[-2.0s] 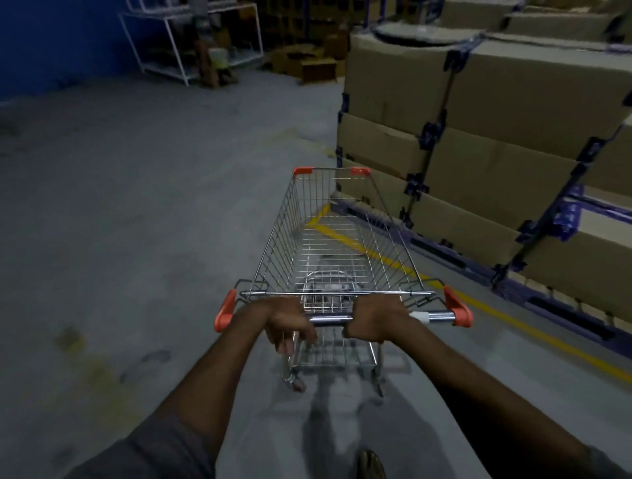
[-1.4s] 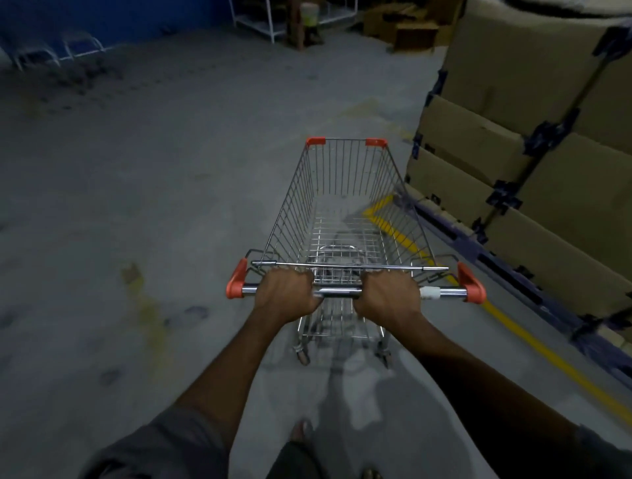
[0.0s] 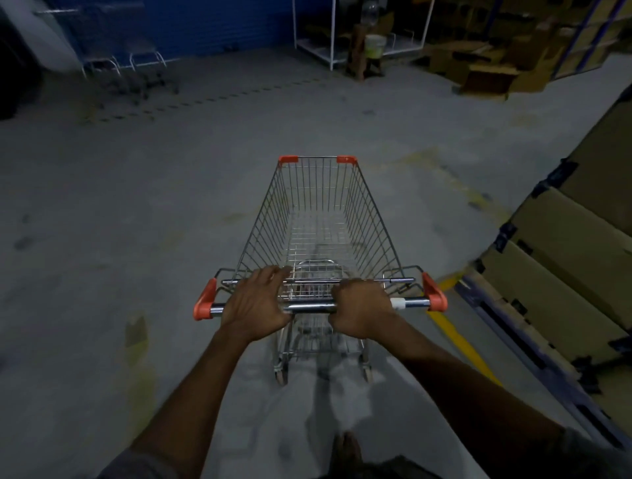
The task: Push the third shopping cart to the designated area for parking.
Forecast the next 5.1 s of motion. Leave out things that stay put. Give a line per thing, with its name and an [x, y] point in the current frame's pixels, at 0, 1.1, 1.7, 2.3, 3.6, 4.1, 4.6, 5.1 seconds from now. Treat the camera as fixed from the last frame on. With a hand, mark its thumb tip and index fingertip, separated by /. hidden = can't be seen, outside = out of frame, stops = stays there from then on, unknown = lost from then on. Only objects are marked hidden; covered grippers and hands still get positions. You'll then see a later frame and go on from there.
metal shopping cart with two red front corner caps: [318, 247] [261, 142] [250, 104] [242, 78] [222, 44] [223, 36] [217, 29] [213, 22]
left hand: [295, 310]/[288, 271] [242, 184]/[237, 176] [234, 139]/[226, 136] [235, 102]/[227, 99] [213, 61]/[210, 61] [215, 51]/[211, 52] [211, 45]/[206, 43] [210, 37]/[208, 33]
right hand: [336, 316]/[343, 305] [291, 178]/[291, 172] [269, 132]/[272, 129] [256, 101]/[258, 98] [233, 64]/[236, 60] [234, 54]/[235, 50] [227, 46]/[230, 42] [224, 34]/[225, 31]

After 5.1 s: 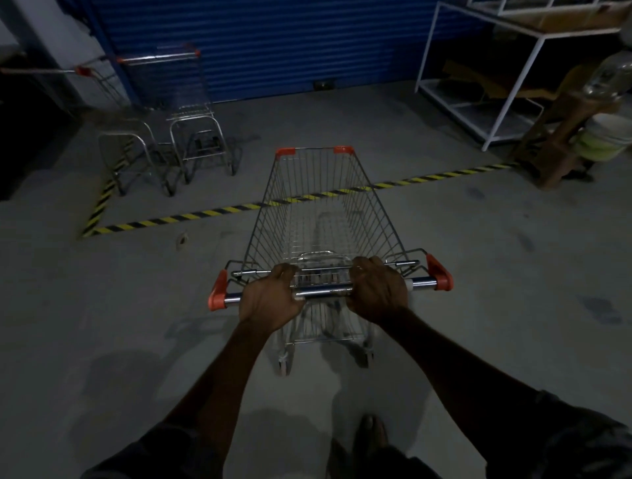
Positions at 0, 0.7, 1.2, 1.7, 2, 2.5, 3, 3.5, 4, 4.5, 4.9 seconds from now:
metal shopping cart with two red front corner caps: [318, 237] [308, 174] [295, 141] [282, 117] [278, 105] [269, 91] [261, 81] [254, 75] [250, 72] [248, 65] [249, 72]
left hand: [300, 299]/[293, 271] [303, 187]/[295, 173] [280, 143]/[275, 132] [270, 106]/[266, 102] [269, 93]/[264, 86] [263, 78]/[257, 71] [250, 65]/[245, 65] [242, 59]/[238, 57] [240, 52]/[239, 46] [237, 48]/[234, 39] [251, 46]/[251, 37]
right hand: [353, 295]/[358, 280] [332, 184]/[333, 183] [302, 138]/[305, 133] [290, 107]/[293, 103] [286, 89]/[290, 88] [280, 74]/[281, 75] [264, 64]/[265, 63] [257, 57]/[258, 59] [257, 60]/[257, 53] [252, 47]/[255, 43] [263, 47]/[268, 46]

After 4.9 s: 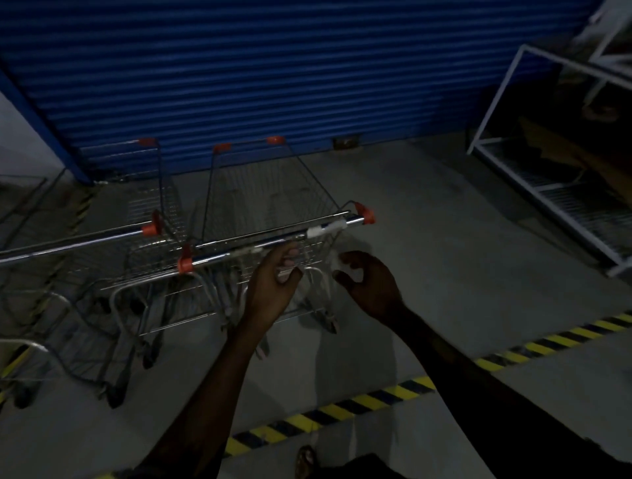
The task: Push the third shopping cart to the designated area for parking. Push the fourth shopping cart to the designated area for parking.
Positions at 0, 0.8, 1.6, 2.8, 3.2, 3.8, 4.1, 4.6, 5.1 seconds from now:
left hand: [299, 271]/[299, 246] [392, 363]/[395, 332] [167, 476]/[152, 442] unknown
right hand: [334, 273]/[341, 259] [428, 371]/[431, 352] [207, 457]/[214, 436] unknown

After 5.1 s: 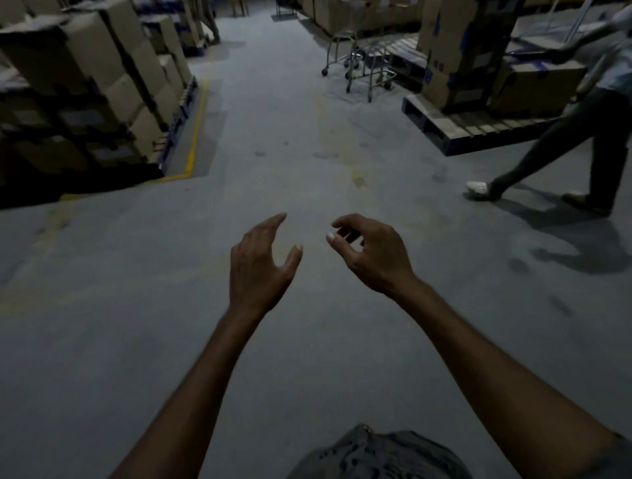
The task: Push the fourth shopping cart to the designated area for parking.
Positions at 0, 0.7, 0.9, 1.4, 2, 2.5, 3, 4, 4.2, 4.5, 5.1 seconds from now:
left hand: [297, 245]/[283, 214] [298, 165]/[290, 146] [286, 143]/[279, 126] [274, 109]/[268, 94] [285, 69]/[280, 56] [280, 57]/[276, 46] [277, 43]/[274, 33] [290, 19]/[288, 10] [288, 17]/[286, 9] [284, 11]/[283, 4] [300, 6]/[300, 1]
right hand: [331, 231]/[335, 225] [320, 153]/[323, 152] [303, 130]/[307, 130] [288, 100]/[292, 98] [299, 65]/[301, 63] [291, 54]/[293, 53] [285, 39]/[287, 38] [300, 16]/[303, 15] [297, 15]/[300, 13] [293, 7]/[296, 6] [307, 4]/[310, 4]

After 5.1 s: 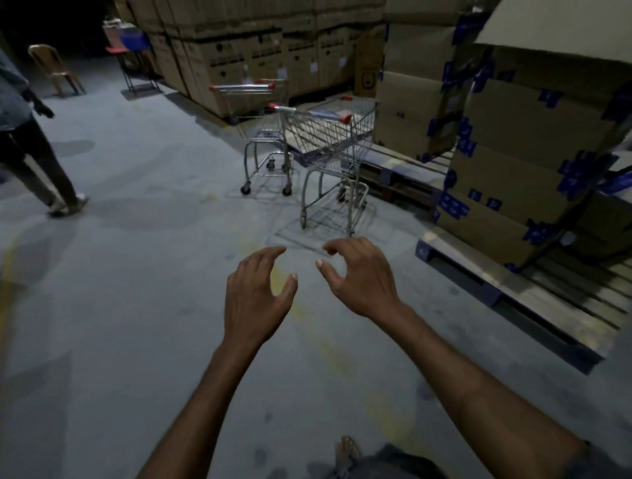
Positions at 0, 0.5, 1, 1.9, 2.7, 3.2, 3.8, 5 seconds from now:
metal shopping cart with one red front corner cap: [334, 150] [334, 150] [334, 150] [334, 150] [312, 92] [307, 96] [289, 105] [239, 121]
left hand: [292, 275]/[284, 249] [279, 188]/[273, 167] [257, 137]/[255, 122] [299, 103]/[297, 91] [300, 113]/[305, 104] [296, 117]/[303, 111] [269, 126]/[273, 125] [219, 148]/[218, 146]
right hand: [321, 260]/[327, 250] [298, 179]/[303, 174] [274, 136]/[279, 132] [308, 105]/[313, 101] [308, 118]/[315, 108] [305, 122]/[312, 115] [278, 128]/[287, 129] [215, 148]/[222, 152]

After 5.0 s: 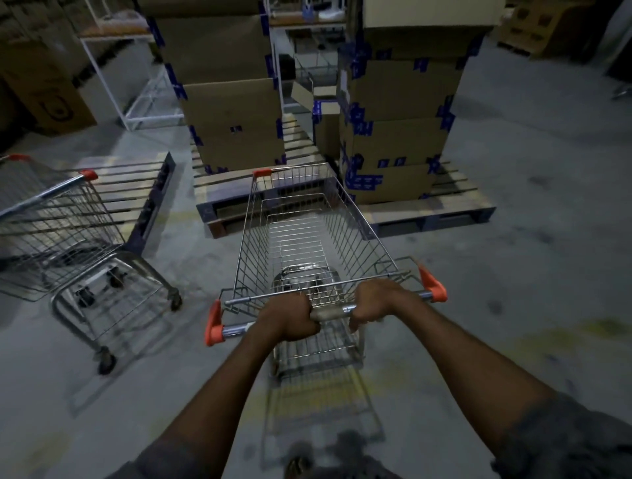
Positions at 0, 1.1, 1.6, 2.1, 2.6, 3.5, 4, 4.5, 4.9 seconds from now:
metal shopping cart with one red front corner cap: [304, 252] [376, 271] [415, 280] [459, 298] [532, 337] outside outside outside outside
left hand: [316, 326]/[299, 324] [384, 360]/[373, 352] [402, 355]/[391, 348] [426, 358]/[414, 346] [509, 401]/[497, 383] outside outside outside outside
right hand: [349, 328]/[368, 319] [437, 373]/[443, 370] [458, 380]/[462, 377] [479, 398]/[484, 400] [570, 456]/[577, 459] outside outside outside outside

